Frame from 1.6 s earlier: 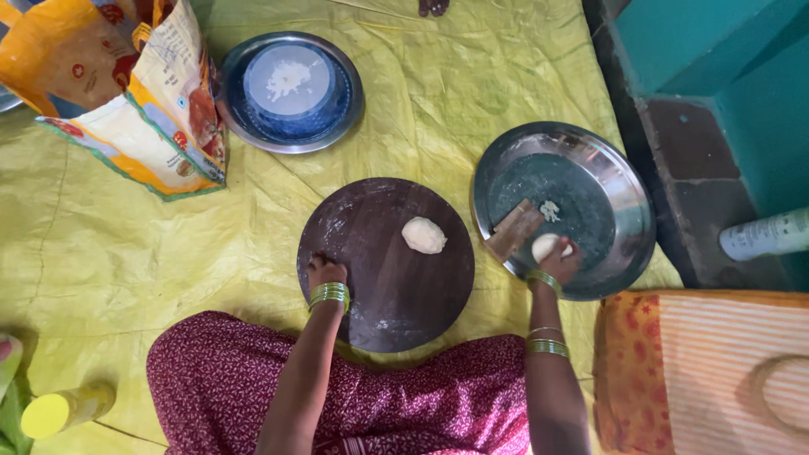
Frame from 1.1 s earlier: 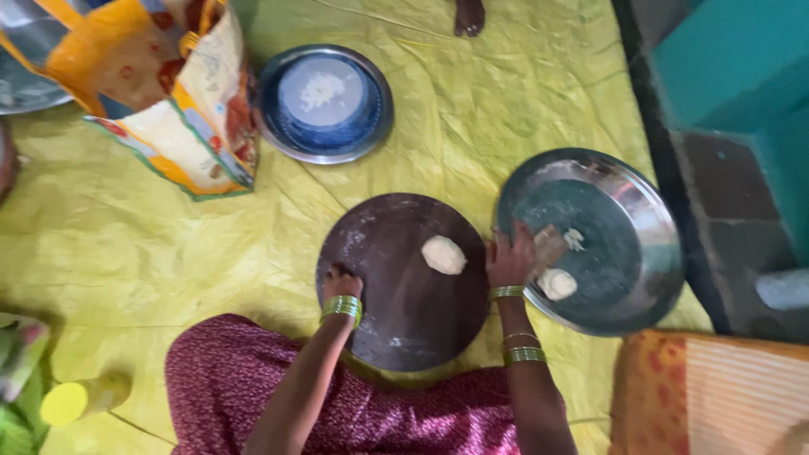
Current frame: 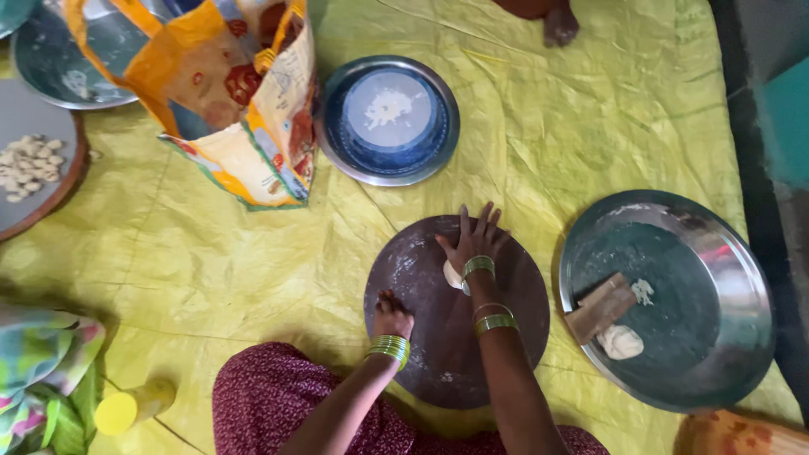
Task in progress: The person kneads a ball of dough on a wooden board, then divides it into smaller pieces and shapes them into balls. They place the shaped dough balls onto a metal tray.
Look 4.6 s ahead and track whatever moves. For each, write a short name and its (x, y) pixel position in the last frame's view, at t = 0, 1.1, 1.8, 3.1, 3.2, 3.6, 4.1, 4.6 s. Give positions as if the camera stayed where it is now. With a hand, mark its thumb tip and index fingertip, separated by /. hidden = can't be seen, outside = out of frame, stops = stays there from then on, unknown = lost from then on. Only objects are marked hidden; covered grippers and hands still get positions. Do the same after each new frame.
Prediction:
large dough ball: (456, 273) (461, 308) (463, 291) (455, 262) (453, 266) (470, 312) (448, 299) (455, 268)
left hand: (401, 309)/(393, 293) (411, 300)/(401, 296) (411, 291)/(404, 286) (408, 303)/(400, 291) (413, 300)/(405, 291) (417, 294)/(410, 293) (413, 302)/(395, 295) (407, 311)/(398, 300)
right hand: (437, 238)/(466, 204) (450, 324)/(468, 286) (461, 294)/(463, 271) (454, 255)/(470, 242) (450, 266)/(467, 250) (480, 356)/(480, 337) (435, 313)/(464, 276) (454, 260)/(467, 249)

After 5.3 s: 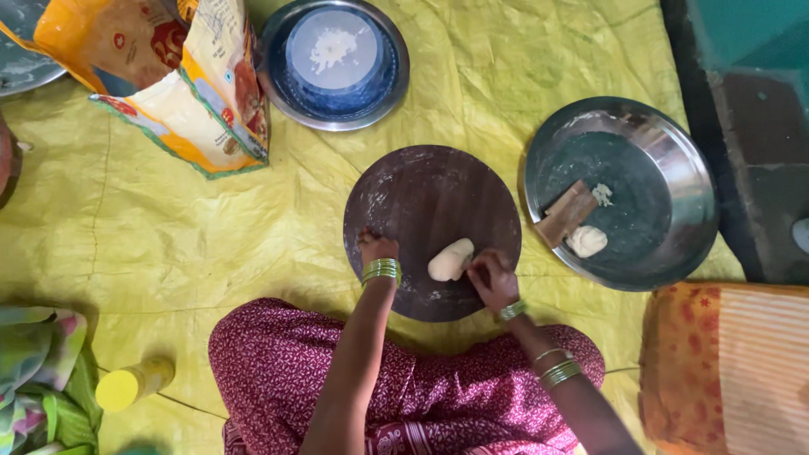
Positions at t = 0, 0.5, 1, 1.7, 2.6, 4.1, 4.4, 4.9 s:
large dough ball: (450, 260) (420, 238) (424, 206) (454, 263) (422, 221) (418, 226) (421, 231) (422, 259)
left hand: (391, 237)/(381, 243) (392, 247)/(366, 232) (388, 243)/(370, 232) (392, 230)/(372, 235) (390, 250)/(375, 246) (382, 262)/(371, 243) (388, 261)/(375, 250) (387, 274)/(382, 243)
right hand: (468, 266)/(480, 253) (416, 231)/(417, 209) (418, 202)/(430, 190) (454, 262)/(486, 241) (402, 213)/(423, 194) (396, 178)/(432, 143) (395, 197)/(411, 155) (397, 277)/(428, 222)

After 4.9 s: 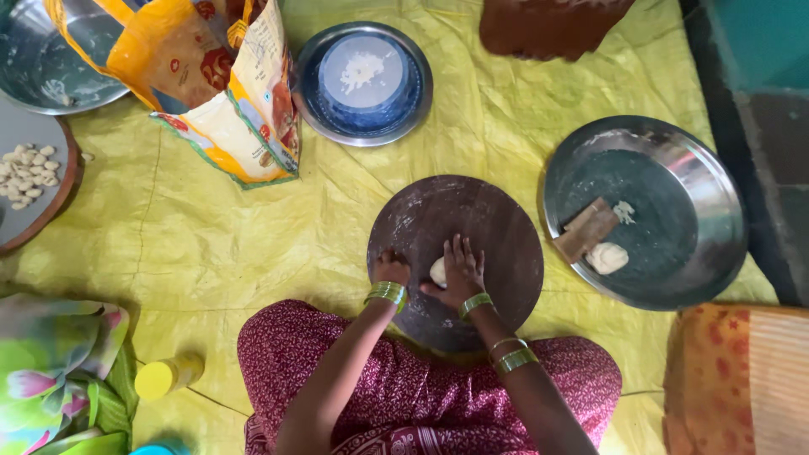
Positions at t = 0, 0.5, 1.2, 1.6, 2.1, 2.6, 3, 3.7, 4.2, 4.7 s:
large dough ball: (441, 272) (457, 277) (425, 234) (433, 242) (444, 244) (419, 226) (427, 228) (419, 218) stops
round dark wooden board: (455, 263) (456, 271) (454, 277) (454, 277) (461, 279) (431, 257) (431, 257) (424, 255) (441, 255) (452, 257)
left hand: (406, 286)/(402, 256) (405, 268)/(392, 251) (459, 246)/(468, 226) (446, 253)/(458, 221) (453, 272)/(466, 228) (413, 271)/(416, 231) (411, 253)/(413, 221) (363, 243)/(345, 236) (374, 243)/(350, 234) (384, 247)/(356, 224)
right hand: (416, 289)/(448, 235) (480, 281)/(478, 249) (455, 240)/(460, 236) (447, 255)/(459, 225) (515, 291)/(555, 276) (451, 245)/(471, 217) (456, 256)/(470, 223) (496, 260)/(525, 240) (522, 234)/(531, 234) (502, 229)/(509, 232)

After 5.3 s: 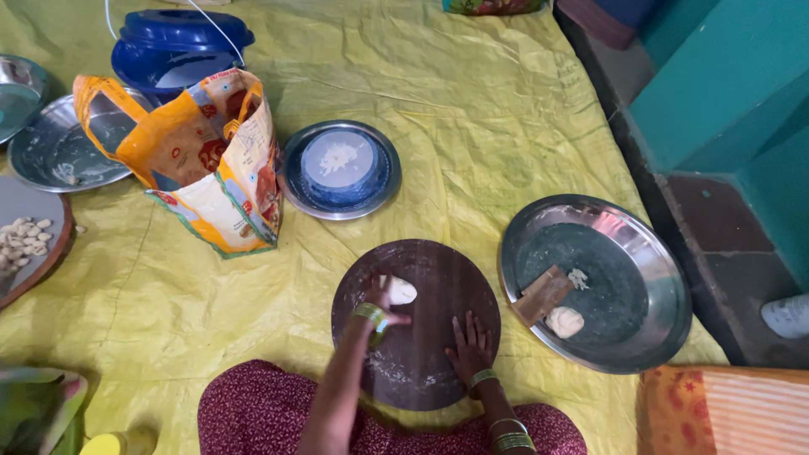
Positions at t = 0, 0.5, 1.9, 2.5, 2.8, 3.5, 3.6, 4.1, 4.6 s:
large dough ball: (398, 291) (394, 294) (505, 253) (465, 304) (465, 304) (458, 295) (458, 290) (433, 256) (373, 330)
round dark wooden board: (416, 324) (416, 324) (416, 324) (428, 344) (429, 331) (429, 321) stops
left hand: (410, 324)/(390, 259) (372, 361)/(357, 295) (371, 324)/(368, 293) (372, 344)/(342, 326) (371, 304)/(352, 284) (370, 324)/(362, 300) (372, 327)/(364, 304) (382, 385)/(370, 319) (384, 321)/(331, 300)
right hand: (441, 345)/(451, 307) (401, 297)/(412, 265) (469, 264)/(512, 243) (524, 316)/(520, 316) (486, 329)/(504, 318) (454, 314)/(463, 274) (459, 304)/(465, 269) (438, 255)/(447, 242) (366, 349)/(354, 328)

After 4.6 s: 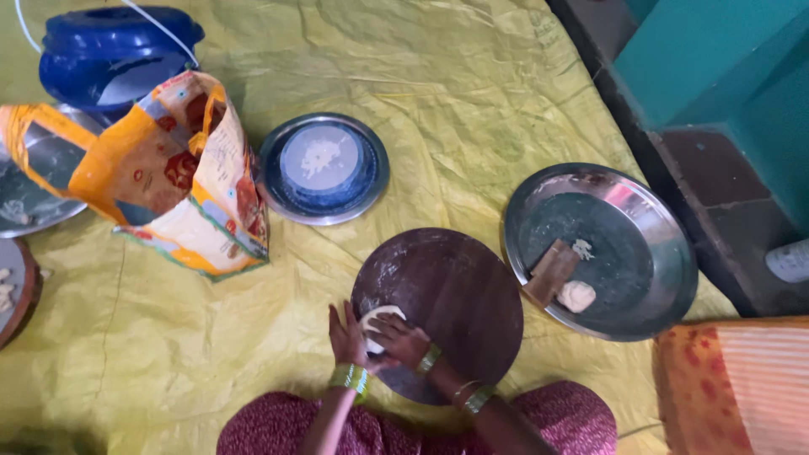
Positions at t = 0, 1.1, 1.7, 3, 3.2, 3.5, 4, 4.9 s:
large dough ball: (380, 327) (423, 276) (469, 348) (422, 348) (391, 284) (416, 255) (491, 303) (446, 292)
left hand: (390, 316)/(331, 301) (383, 368)/(374, 303) (376, 304)/(371, 286) (387, 332)/(379, 306) (390, 331)/(384, 307) (388, 330)/(382, 310) (378, 307)/(373, 285) (377, 310)/(374, 290)
right hand: (375, 347)/(360, 328) (413, 284)/(423, 262) (490, 370)/(482, 358) (444, 361)/(408, 341) (400, 285)/(383, 276) (410, 254)/(403, 244) (491, 305)/(488, 291) (432, 306)/(449, 279)

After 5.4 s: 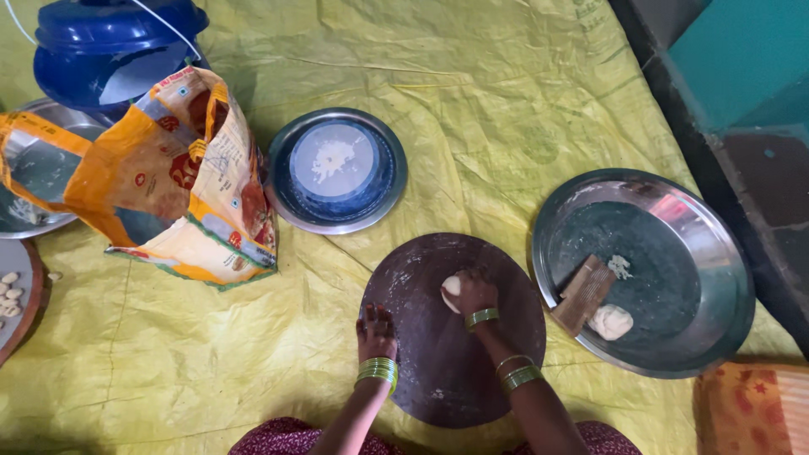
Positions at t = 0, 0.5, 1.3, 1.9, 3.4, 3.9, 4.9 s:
large dough ball: (453, 292) (475, 238) (476, 325) (455, 312) (511, 335) (471, 313) (448, 295)
left hand: (390, 345)/(388, 308) (397, 321)/(393, 296) (392, 307)/(391, 282) (397, 361)/(394, 303) (393, 318)/(364, 301) (401, 350)/(393, 321) (410, 363)/(403, 336)
right hand: (441, 287)/(459, 276) (477, 250)/(478, 233) (471, 337)/(482, 302) (437, 310)/(456, 311) (528, 348)/(501, 339) (466, 322)/(465, 309) (405, 255)/(423, 216)

